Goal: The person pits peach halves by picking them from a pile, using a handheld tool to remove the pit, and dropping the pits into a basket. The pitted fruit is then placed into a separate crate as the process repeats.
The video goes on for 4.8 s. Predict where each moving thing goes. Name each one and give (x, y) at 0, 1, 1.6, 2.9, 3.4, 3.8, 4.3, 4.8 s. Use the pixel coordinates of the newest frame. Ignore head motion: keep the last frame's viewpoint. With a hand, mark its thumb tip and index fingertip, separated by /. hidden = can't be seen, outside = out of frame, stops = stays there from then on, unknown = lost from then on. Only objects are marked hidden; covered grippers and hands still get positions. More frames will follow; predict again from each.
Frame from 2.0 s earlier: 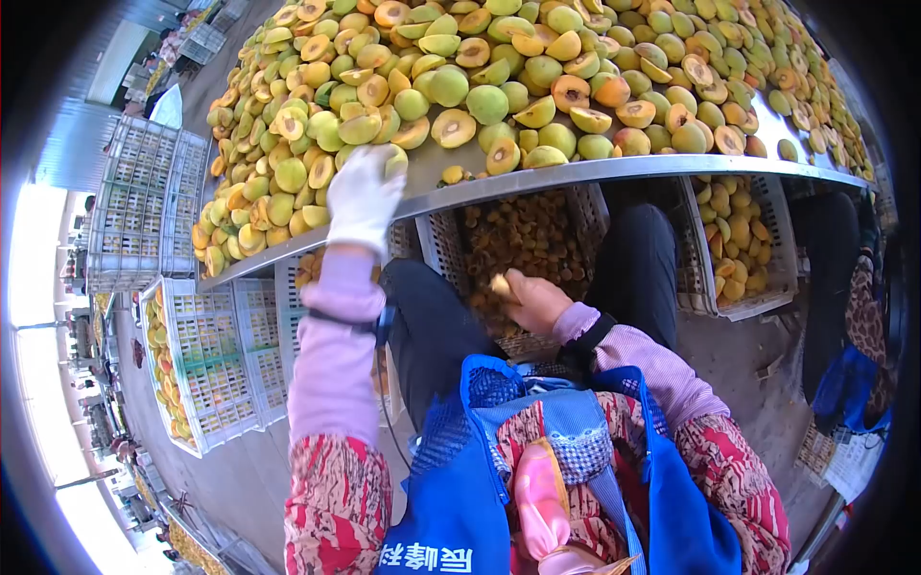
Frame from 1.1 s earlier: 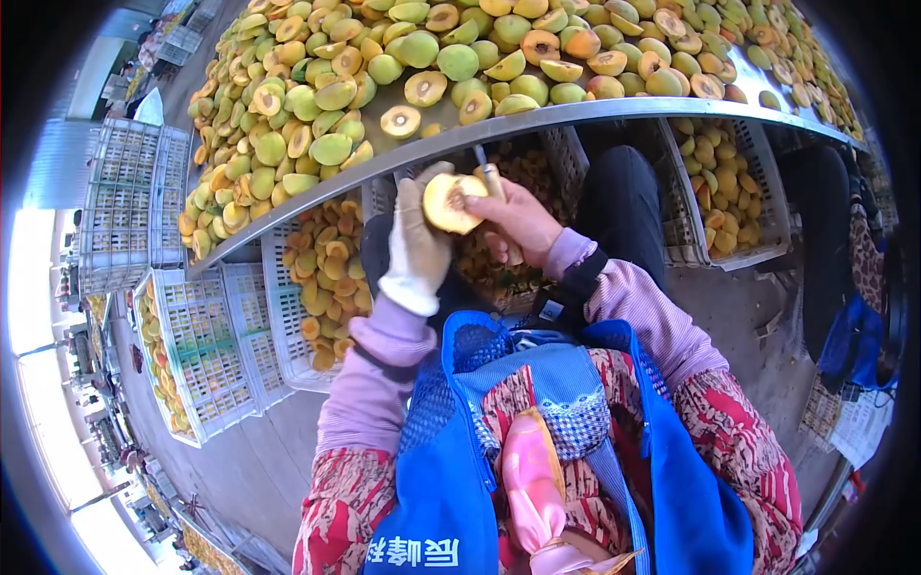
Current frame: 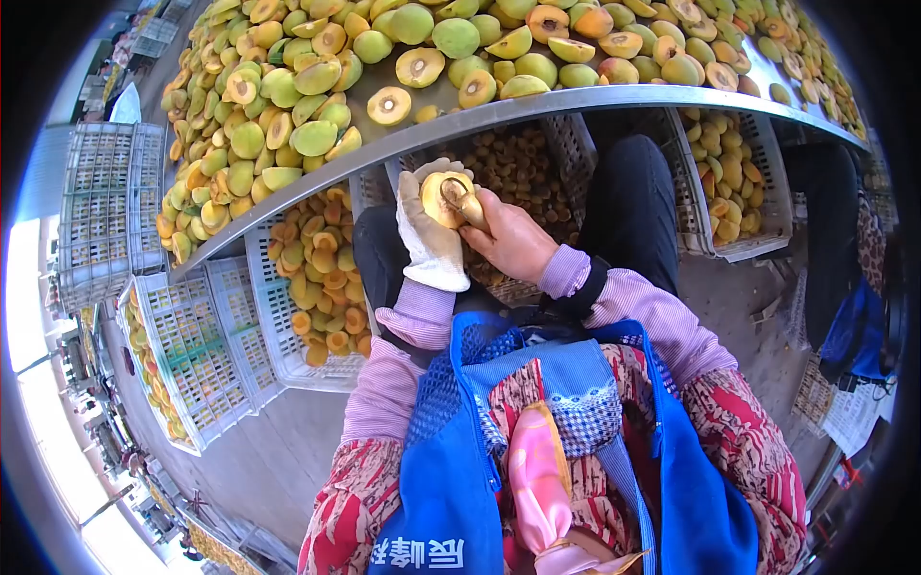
wooden-handled pitting tool: (466, 204) (489, 240) (479, 189) (504, 185) (484, 183) (467, 209) (468, 210) (495, 172)
peach half: (446, 198) (466, 210) (457, 200) hidden hidden hidden hidden hidden
peach half: (389, 105) (389, 105) (389, 105) (401, 94) (445, 198) (448, 198) (451, 197) (465, 195)
left hand: (398, 177)/(442, 168) (483, 192)/(486, 184) (424, 169)/(442, 171) (411, 101)/(394, 80) (406, 174)/(439, 164) (412, 174)/(445, 172) (428, 162)/(447, 164) (443, 177)/(468, 165)
right hand: (466, 229)/(477, 202) (488, 267)/(486, 261) (492, 211)/(497, 195) (495, 206)/(502, 198) (466, 209)/(471, 202) (467, 236)/(480, 210) (473, 240)/(473, 216) (483, 201)/(483, 190)

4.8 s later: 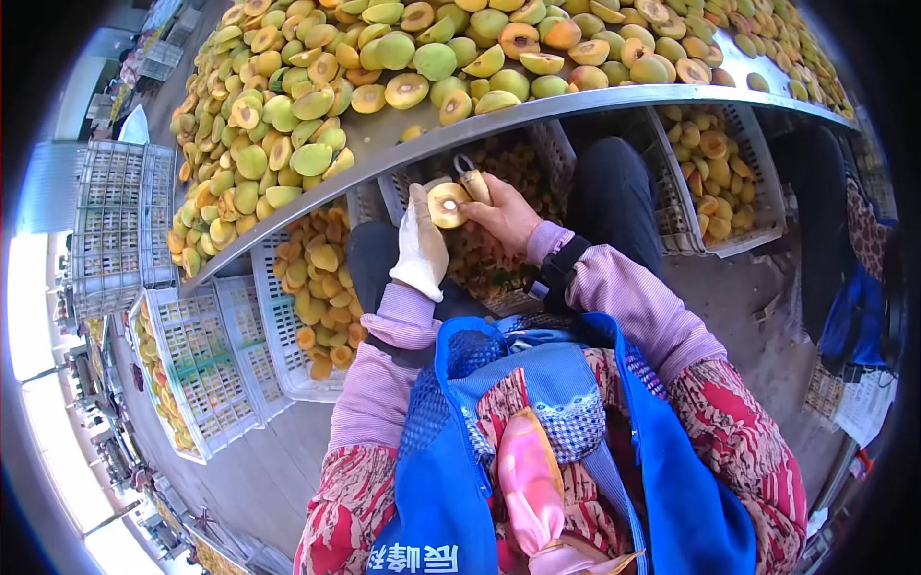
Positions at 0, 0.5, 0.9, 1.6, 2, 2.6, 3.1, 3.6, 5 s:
wooden-handled pitting tool: (473, 183) (453, 216) (446, 213) (461, 238) (453, 221) (471, 230) (479, 206) (454, 217) (432, 207)
peach half: (448, 206) (434, 206) (426, 204) (445, 214) (441, 209) hidden hidden hidden hidden
peach half: (406, 91) (406, 91) (406, 91) (406, 91) (406, 91) (406, 91) (411, 85) (381, 171) (408, 200)
left hand: (425, 190)/(449, 178) (410, 194)/(422, 182) (395, 188)/(420, 185) (437, 191)/(455, 192) (420, 176)/(433, 184) (296, 212)/(285, 210) (414, 83)/(389, 76) (367, 162)/(376, 146) (377, 187)/(397, 171)
right hand: (463, 209)/(464, 200) (450, 241)/(465, 221) (446, 237)/(459, 220) (458, 267)/(465, 260) (470, 241)/(468, 224) (480, 253)/(484, 232) (474, 230)/(487, 212) (447, 240)/(461, 228) (424, 233)/(440, 216)

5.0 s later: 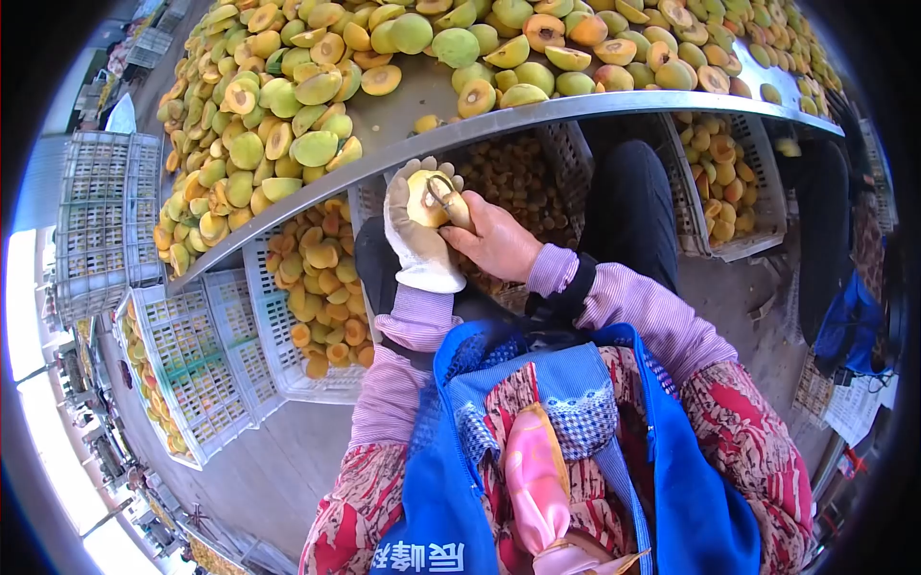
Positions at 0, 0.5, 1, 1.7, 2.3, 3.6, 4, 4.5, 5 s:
wooden-handled pitting tool: (453, 206) (454, 220) (471, 228) (470, 212) (486, 243) (502, 175) (483, 193) (469, 172) (472, 206)
peach half: (429, 197) (433, 206) (456, 212) (455, 201) hidden hidden hidden hidden hidden
peach half: (380, 79) (380, 79) (380, 79) (380, 79) (380, 79) (403, 111) (440, 197) (462, 201) (449, 201)
left hand: (395, 182)/(416, 165) (401, 188)/(423, 172) (439, 184)/(452, 177) (429, 174)/(444, 169) (313, 150)/(301, 142) (412, 107)/(392, 100) (420, 181)/(433, 168) (445, 181)/(462, 164) (416, 179)/(441, 170)
right hand: (445, 234)/(461, 215) (452, 247)/(455, 225) (476, 255)/(470, 235) (487, 238)/(487, 213) (503, 259)/(503, 240) (487, 201)/(495, 193) (470, 224)/(484, 206) (475, 194)/(478, 166) (467, 236)/(481, 207)

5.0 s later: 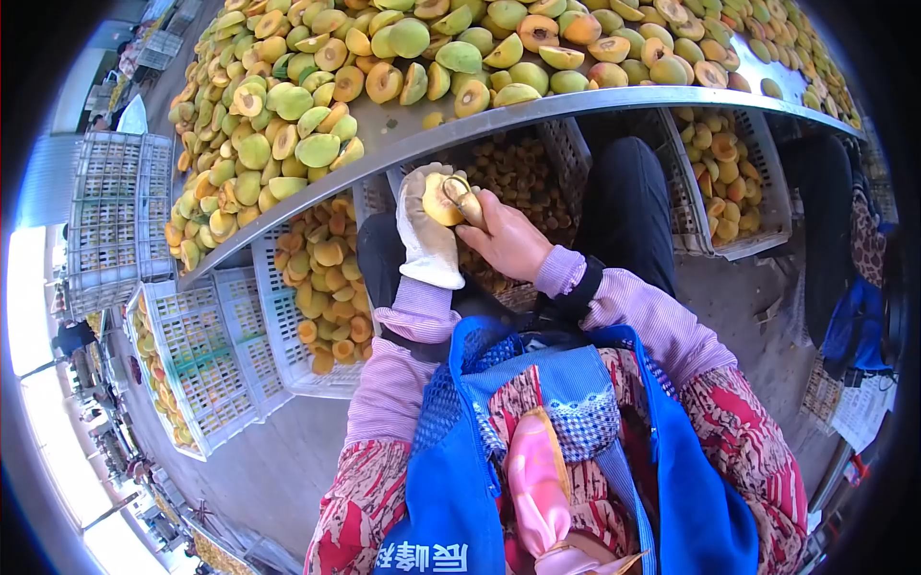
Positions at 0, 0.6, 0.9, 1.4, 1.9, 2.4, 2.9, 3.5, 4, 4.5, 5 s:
wooden-handled pitting tool: (466, 203) (465, 212) (474, 219) (478, 230) (476, 240) (467, 208) (464, 218) (488, 234) (485, 210) (480, 153) (450, 177)
peach half: (445, 198) (445, 201) (456, 206) (452, 204) (462, 210) (454, 201) (452, 208) hidden hidden hidden hidden
peach half: (384, 82) (384, 82) (384, 82) (384, 82) (384, 82) (384, 82) (384, 82) (384, 82) (389, 73) (426, 186) (443, 201)
left hand: (412, 177)/(436, 169) (407, 178)/(442, 178) (438, 171)/(457, 175) (463, 191)/(463, 182) (452, 189)/(466, 187) (429, 171)/(443, 170) (429, 180)/(444, 179) (303, 190)/(282, 186) (398, 79)/(365, 68) (409, 167)/(421, 153) (411, 175)/(432, 167)
right hand: (461, 231)/(475, 204) (475, 245)/(469, 222) (486, 247)/(476, 228) (483, 266)/(480, 251) (471, 273)/(473, 265) (491, 225)/(491, 212) (485, 245)/(482, 224) (505, 245)/(504, 229) (487, 232)/(497, 213) (468, 180)/(483, 149) (454, 199)/(459, 177)

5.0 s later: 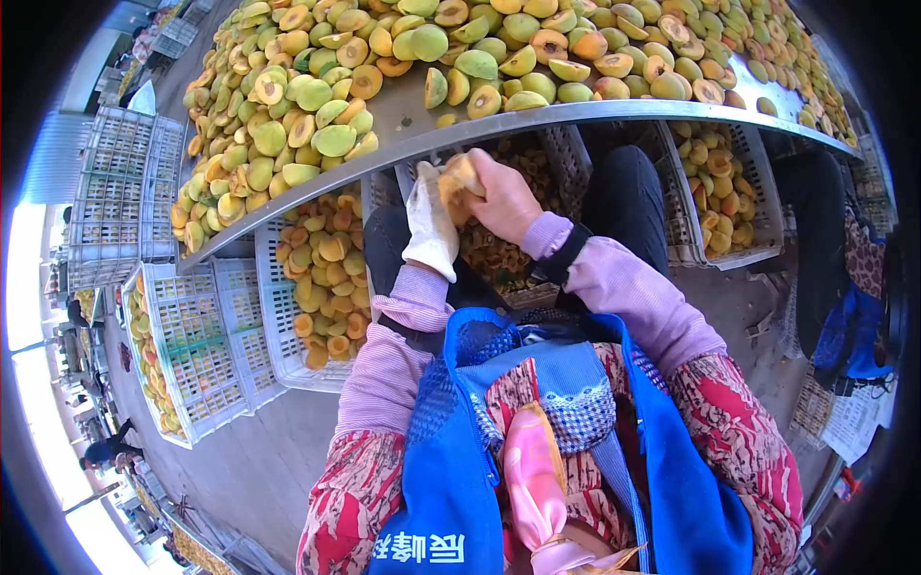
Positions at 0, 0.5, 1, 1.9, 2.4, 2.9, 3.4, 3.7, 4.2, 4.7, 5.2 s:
wooden-handled pitting tool: (462, 171) (464, 198) (470, 212) (481, 220) (485, 180) (480, 202) (485, 258) (482, 232) (477, 201) (471, 199) (463, 200)
peach half: (453, 194) (448, 190) (454, 196) (468, 206) (451, 191) (463, 193) hidden hidden hidden hidden hidden
peach half: (435, 88) (435, 88) (435, 88) (435, 88) (435, 88) (435, 88) (457, 86) (467, 90) (422, 171) (447, 192) (446, 191)
left hand: (425, 168)/(444, 163) (410, 165)/(444, 168) (429, 158)/(460, 173) (455, 163)/(479, 187) (411, 164)/(441, 165) (468, 189)/(460, 174) (430, 89)/(426, 68) (450, 108)/(434, 87) (393, 166)/(414, 153) (405, 170)/(442, 167) (403, 166)/(441, 167)
right hand: (464, 192)/(471, 171) (460, 221)/(475, 203) (477, 235)/(473, 217) (496, 244)/(488, 226) (501, 204)/(503, 191) (490, 221)/(499, 204) (490, 277)/(494, 257) (480, 249)/(482, 229) (467, 223)/(468, 212) (465, 220)/(481, 207) (457, 219)/(471, 204)

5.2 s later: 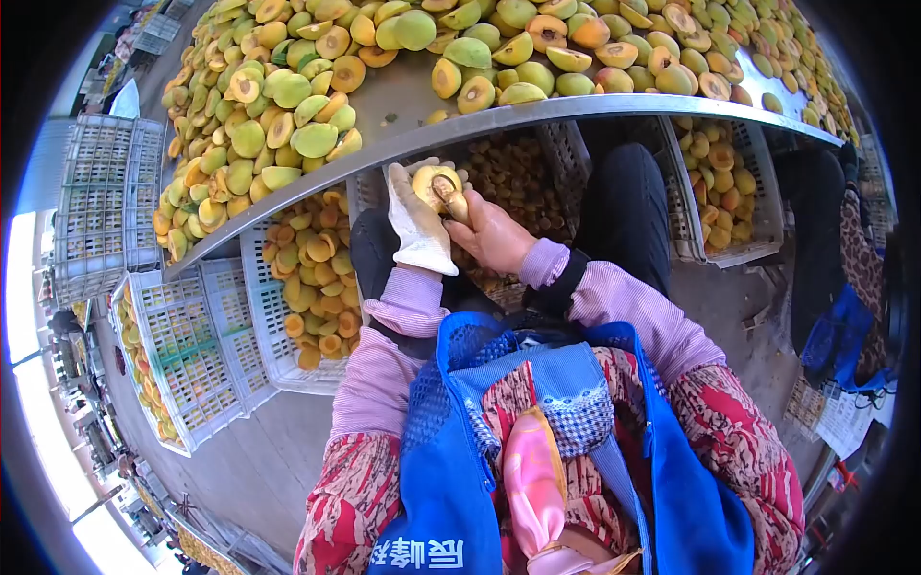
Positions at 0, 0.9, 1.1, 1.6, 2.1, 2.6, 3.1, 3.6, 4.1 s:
wooden-handled pitting tool: (455, 203) (451, 209) (463, 219) (481, 241) (479, 236) (498, 238) (476, 246) (476, 229) (457, 202)
peach half: (436, 188) (433, 193) (446, 203) (459, 211) (471, 215) (421, 189) hidden hidden hidden
peach half: (347, 73) (347, 73) (347, 73) (347, 73) (347, 73) (347, 73) (347, 73) (358, 71) (427, 184)
left hand: (389, 167)/(430, 167) (386, 170)/(428, 170) (419, 165)/(449, 177) (472, 195)/(476, 195) (454, 173)/(479, 193) (369, 168)/(407, 163) (306, 105)/(291, 93) (365, 75)/(355, 63) (387, 164)/(428, 158)
right hand: (449, 224)/(463, 207) (458, 234)/(461, 213) (474, 243)/(473, 221) (478, 277)/(475, 266) (491, 263)/(486, 247) (510, 254)/(512, 240) (486, 267)/(490, 246) (478, 249)/(486, 228) (451, 229)/(468, 213)

